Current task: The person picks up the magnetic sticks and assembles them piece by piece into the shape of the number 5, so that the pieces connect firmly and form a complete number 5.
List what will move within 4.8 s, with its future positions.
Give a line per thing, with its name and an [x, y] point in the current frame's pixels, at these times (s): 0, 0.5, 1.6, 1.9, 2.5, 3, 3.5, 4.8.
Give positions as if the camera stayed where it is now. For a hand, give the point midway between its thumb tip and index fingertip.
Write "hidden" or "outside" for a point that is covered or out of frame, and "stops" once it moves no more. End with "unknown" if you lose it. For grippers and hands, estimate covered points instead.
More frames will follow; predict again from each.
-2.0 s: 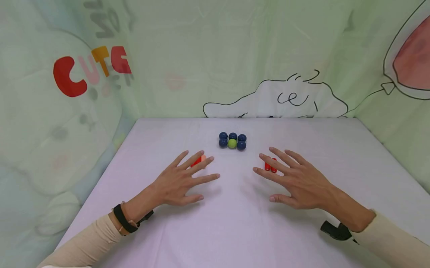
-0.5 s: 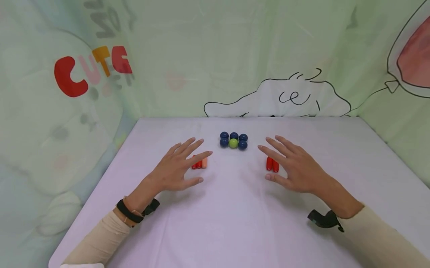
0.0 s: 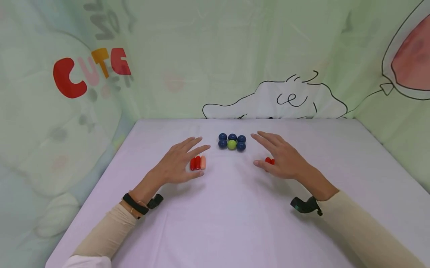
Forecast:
right hand: [263, 149] [254, 141] [241, 142] stops

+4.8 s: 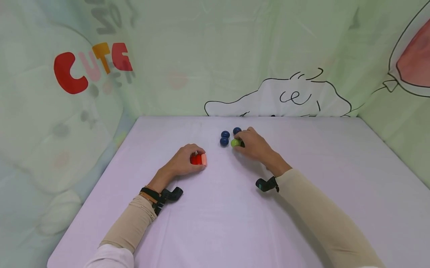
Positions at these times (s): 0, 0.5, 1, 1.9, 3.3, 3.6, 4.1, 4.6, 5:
green ball: [235, 143] [235, 148] [238, 155] [242, 161] stops
pink magnetic stick: [204, 159] [204, 160] [204, 160] [205, 160] [215, 154] [220, 156] [228, 160] stops
left hand: [215, 159] [215, 160] [215, 160] [216, 160] [228, 154] [231, 156] [239, 161] stops
right hand: [245, 143] [245, 149] [247, 155] [251, 161] stops

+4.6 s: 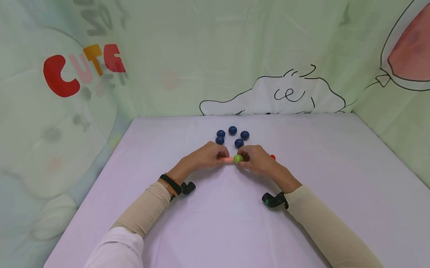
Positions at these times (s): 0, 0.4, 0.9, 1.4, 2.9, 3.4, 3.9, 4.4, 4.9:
dark blue ball: [220, 140] [220, 140] [220, 140] [220, 140] [219, 141] [215, 144] [215, 146] [213, 150] [216, 153]
left hand: [237, 161] [236, 161] [233, 159] [231, 156] [231, 143] [229, 145] [228, 147] [227, 151] [228, 155]

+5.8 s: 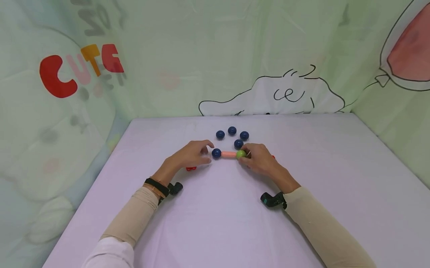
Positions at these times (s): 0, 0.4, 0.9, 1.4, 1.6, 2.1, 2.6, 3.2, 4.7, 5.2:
red magnetic stick: [193, 167] [193, 167] [194, 161] [196, 161] [199, 160] [209, 162] [215, 164] stops
left hand: [222, 154] [213, 157] [206, 162] [208, 161] [212, 161] [221, 162] [226, 163] [228, 154] stops
right hand: [250, 156] [250, 156] [250, 155] [250, 155] [250, 155] [250, 155] [250, 155] [250, 154] [253, 145] [249, 141]

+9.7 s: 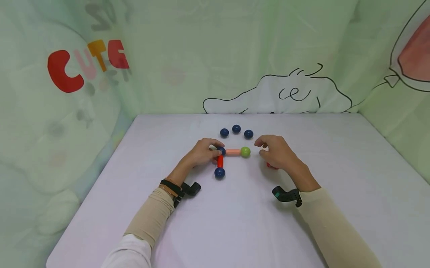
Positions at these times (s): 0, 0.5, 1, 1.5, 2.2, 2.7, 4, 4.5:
red magnetic stick: [269, 165] [269, 165] [268, 159] [262, 158] [242, 168] [235, 172] stops
right hand: [268, 148] [275, 154] [275, 161] [270, 160] [249, 171] [242, 176] [253, 139] [254, 135]

